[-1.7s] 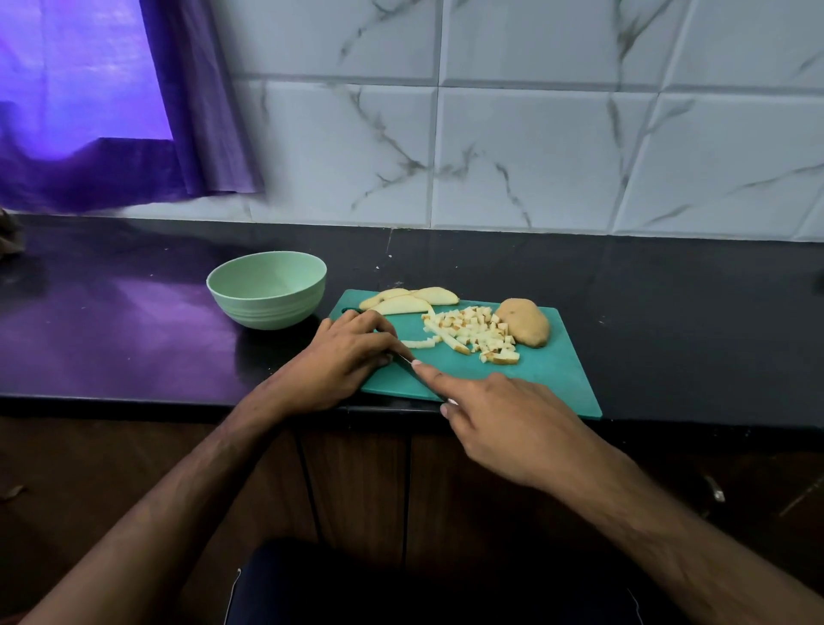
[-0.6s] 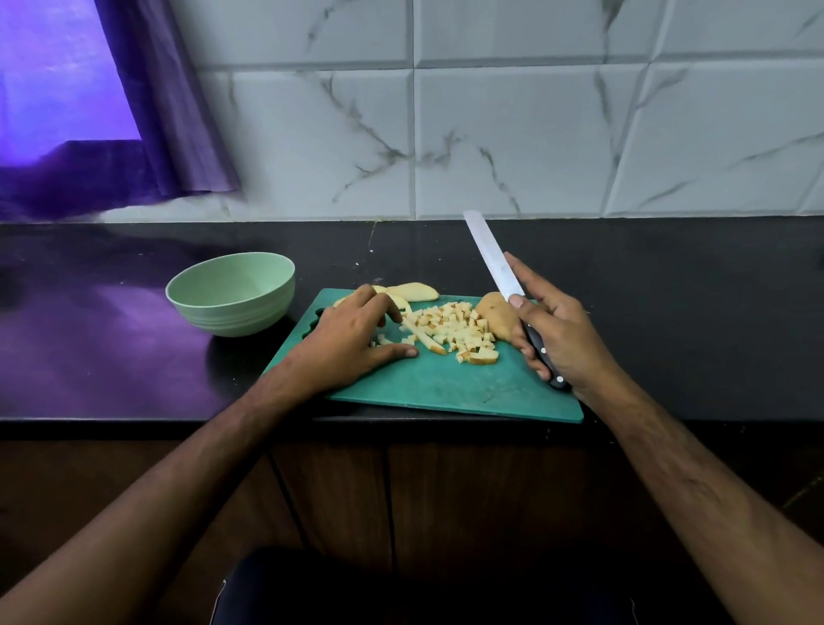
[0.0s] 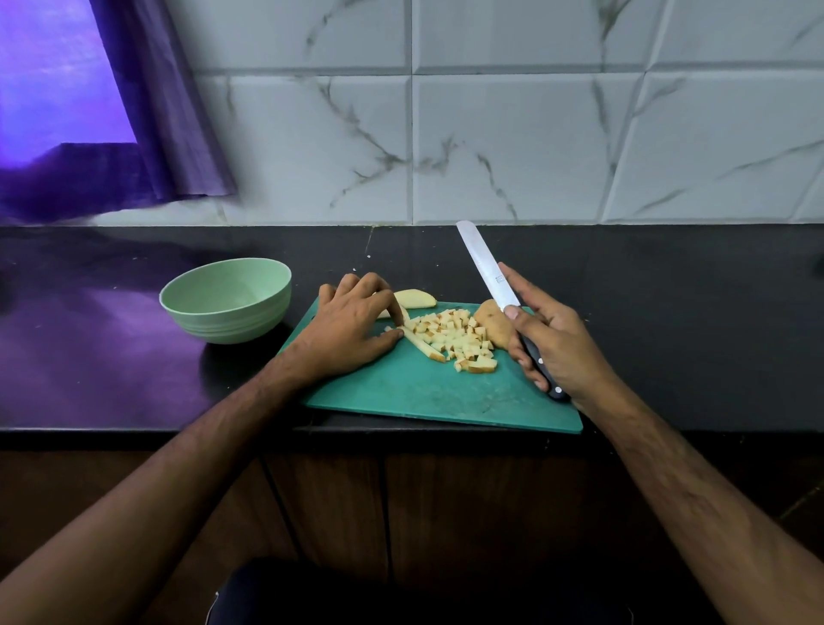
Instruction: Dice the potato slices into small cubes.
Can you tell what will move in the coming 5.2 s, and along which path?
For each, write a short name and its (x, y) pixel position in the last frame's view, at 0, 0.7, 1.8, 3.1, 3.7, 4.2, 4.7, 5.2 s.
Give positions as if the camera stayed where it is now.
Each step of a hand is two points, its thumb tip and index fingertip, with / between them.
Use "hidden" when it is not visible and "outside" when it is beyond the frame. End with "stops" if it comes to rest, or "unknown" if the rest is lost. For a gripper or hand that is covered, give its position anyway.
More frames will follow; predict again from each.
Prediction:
black-handled kitchen knife: (509, 304) (508, 304) (506, 306) (454, 367) (450, 367) (445, 375) stops
long thin potato strip: (424, 345) (428, 350) (379, 328) (366, 363) (370, 347) (367, 350) stops
left hand: (404, 331)/(400, 319) (406, 336)/(407, 325) (367, 321)/(356, 309) (339, 369)/(352, 359) (347, 355)/(367, 347) (347, 359)/(375, 345) stops
right hand: (512, 305)/(506, 258) (510, 305)/(505, 259) (508, 308)/(502, 261) (454, 360)/(424, 325) (448, 365)/(421, 328) (444, 375)/(419, 336) stops

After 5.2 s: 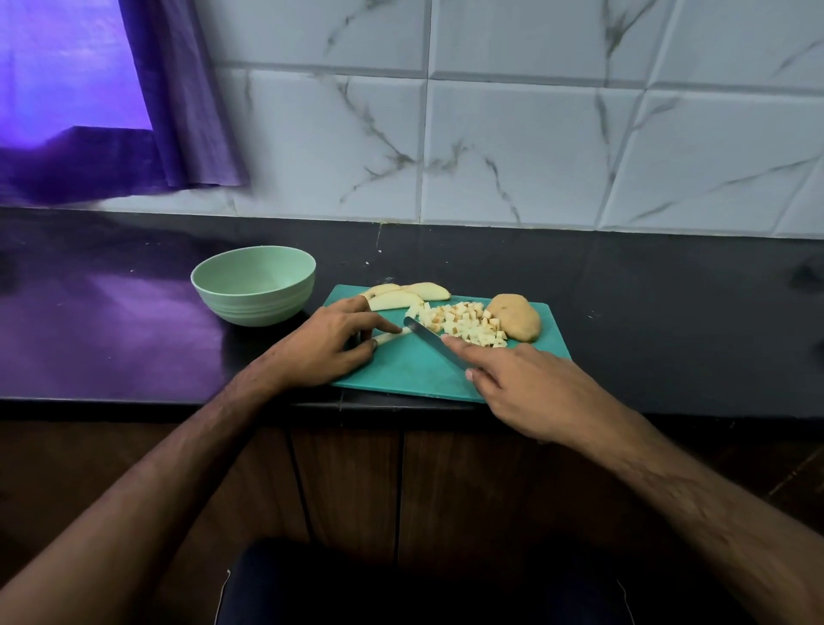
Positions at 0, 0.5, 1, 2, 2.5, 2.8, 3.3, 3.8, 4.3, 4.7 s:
black-handled kitchen knife: (462, 362) (458, 362) (458, 348) (455, 363) (458, 355) (456, 365) (454, 359) (456, 368) (450, 364) (445, 351)
right hand: (465, 360)/(442, 324) (460, 358)/(437, 323) (461, 342)/(434, 304) (455, 361)/(430, 324) (461, 352)/(435, 312) (457, 362)/(433, 321) (456, 356)/(430, 315) (456, 366)/(429, 329) (451, 365)/(425, 326) (449, 344)/(423, 305)

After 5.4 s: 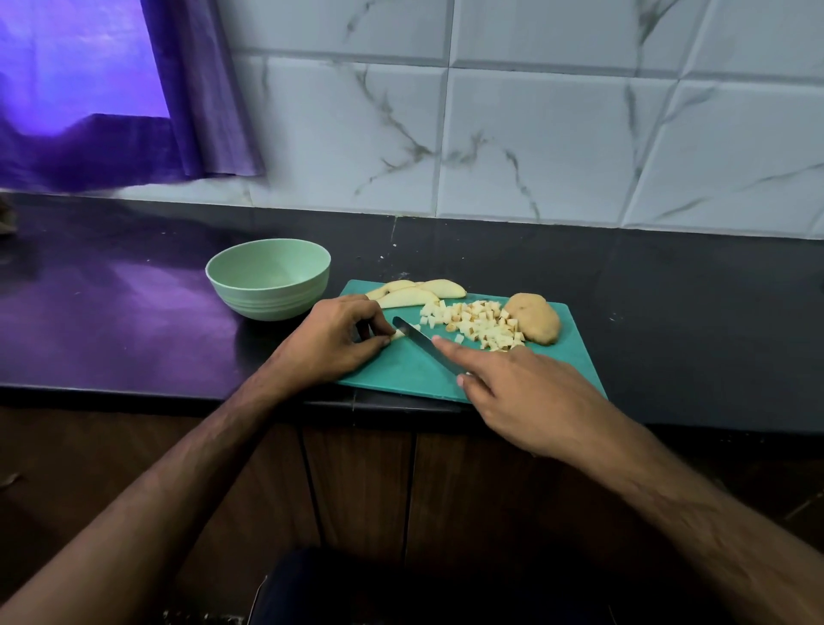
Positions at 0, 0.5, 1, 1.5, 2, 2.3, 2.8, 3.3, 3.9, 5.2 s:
black-handled kitchen knife: (453, 367) (452, 360) (441, 367) (433, 369) (439, 368) (434, 369) (427, 362) (441, 377) (479, 388) (512, 307)
left hand: (388, 341)/(388, 339) (389, 342)/(385, 339) (389, 341)/(388, 339) (388, 339)/(387, 318) (389, 342)/(380, 314) (387, 343)/(382, 312) (386, 340)/(393, 319) (388, 339)/(408, 330) (393, 338)/(417, 324) (428, 343)/(428, 314)
right hand: (458, 359)/(431, 316) (455, 354)/(431, 310) (440, 359)/(418, 321) (436, 369)/(413, 327) (442, 370)/(421, 318) (437, 368)/(415, 318) (430, 358)/(406, 314) (444, 384)/(421, 330) (487, 398)/(445, 349) (514, 302)/(505, 259)

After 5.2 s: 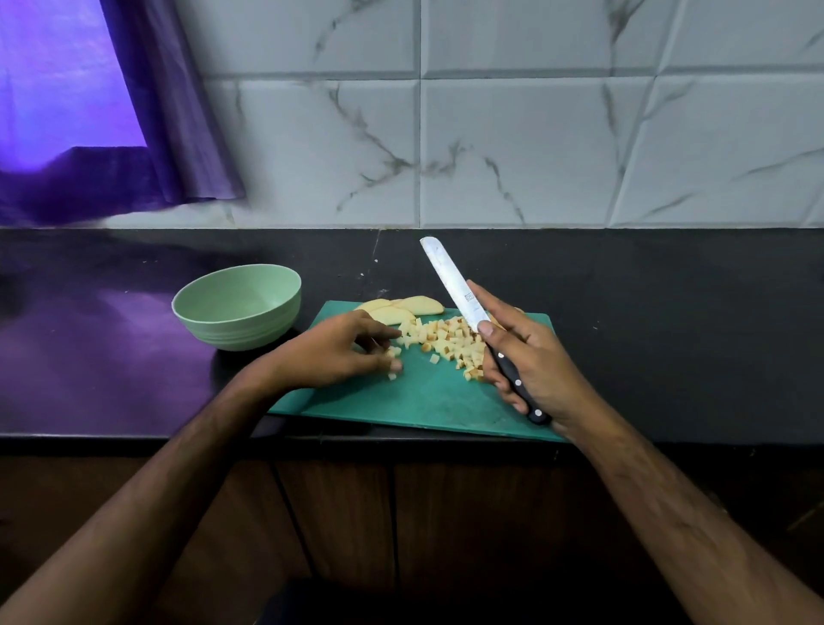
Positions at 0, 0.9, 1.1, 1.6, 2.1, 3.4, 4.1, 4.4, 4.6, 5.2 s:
black-handled kitchen knife: (482, 327) (480, 330) (480, 331) (475, 335) (468, 340) (439, 385) (422, 372) (417, 372) (415, 372) (458, 414)
flat potato slice: (389, 316) (392, 313) (394, 315) (389, 325) (355, 305) (401, 365) stops
left hand: (400, 367)/(402, 335) (387, 317)/(393, 301) (394, 318)/(395, 299) (386, 325)/(383, 308) (367, 311)/(363, 285) (388, 374)/(383, 358) (393, 377)/(382, 360) stops
right hand: (483, 321)/(471, 278) (479, 326)/(469, 279) (479, 326)/(468, 281) (473, 330)/(464, 283) (466, 338)/(451, 290) (432, 385)/(408, 348) (420, 363)/(393, 331) (421, 375)/(390, 331) (419, 377)/(387, 331) (461, 426)/(428, 366)

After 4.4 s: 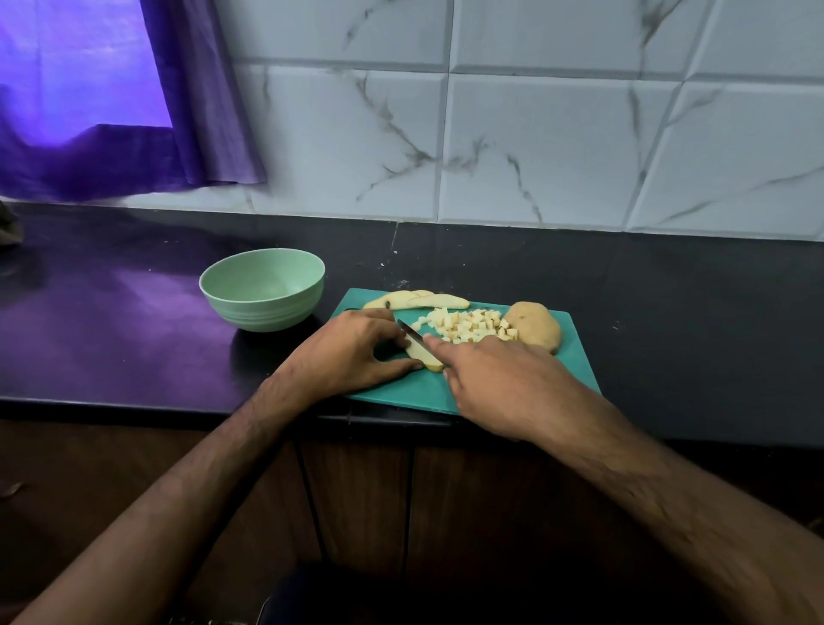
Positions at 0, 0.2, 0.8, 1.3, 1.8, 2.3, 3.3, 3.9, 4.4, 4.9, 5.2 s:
black-handled kitchen knife: (445, 360) (443, 359) (489, 401) (470, 362) (454, 369) (462, 387) (472, 393) (477, 375) (475, 385) (472, 387) (462, 386)
left hand: (421, 360)/(406, 349) (421, 360)/(406, 350) (423, 361)/(406, 350) (417, 360)/(406, 345) (416, 359)/(403, 350) (417, 359)/(403, 354) (416, 358)/(404, 334) (406, 353)/(391, 347) (409, 358)/(404, 351) (400, 359)/(404, 347) (398, 363)/(405, 357)
right hand: (449, 362)/(419, 319) (447, 364)/(416, 319) (491, 412)/(460, 353) (477, 357)/(447, 316) (455, 369)/(428, 326) (463, 399)/(436, 346) (475, 399)/(449, 345) (477, 371)/(453, 335) (480, 389)/(453, 343) (473, 391)/(451, 340) (465, 389)/(443, 340)

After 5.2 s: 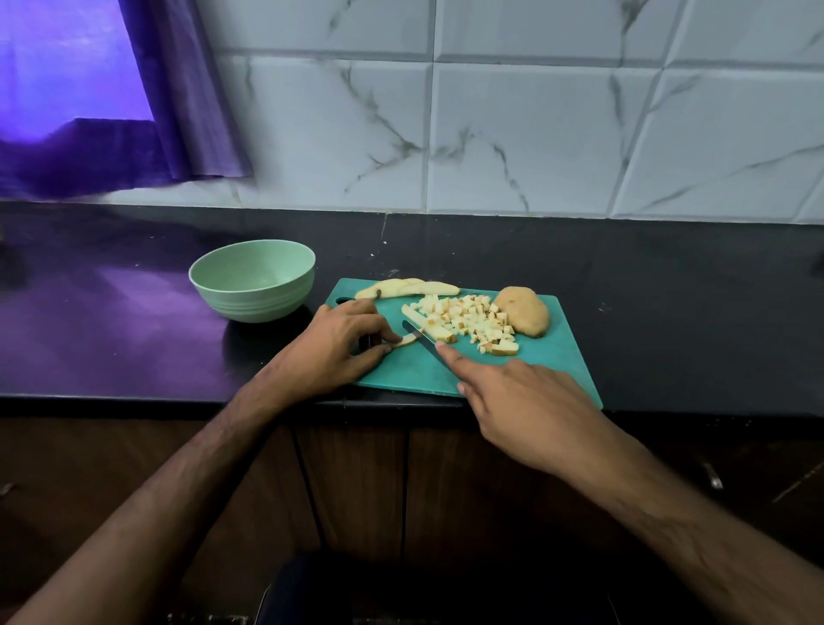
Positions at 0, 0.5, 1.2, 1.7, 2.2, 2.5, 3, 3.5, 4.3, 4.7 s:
black-handled kitchen knife: (455, 367) (450, 372) (430, 366) (425, 373) (420, 377) (422, 364) (431, 357) (493, 310) stops
flat potato slice: (402, 341) (399, 344) (396, 344) (388, 348) (381, 349) (380, 351) (380, 348) hidden hidden hidden
short potato strip: (426, 323) (426, 323) (426, 323) (426, 323) (426, 323) (426, 323) (426, 323) (426, 323) (416, 335) (446, 347)
left hand: (391, 349)/(397, 343) (390, 348)/(397, 341) (384, 352)/(388, 349) (384, 351)/(378, 329) (370, 354)/(371, 347) (374, 353)/(365, 350) (373, 349)/(366, 347) (428, 340)/(418, 327) (397, 345)/(423, 327) (428, 357)/(452, 338)
right hand: (457, 370)/(434, 324) (453, 376)/(430, 326) (431, 364)/(412, 319) (430, 373)/(409, 326) (423, 378)/(402, 327) (426, 365)/(403, 317) (436, 357)/(405, 317) (495, 306)/(482, 261) (498, 306)/(489, 260) (501, 305)/(491, 261)

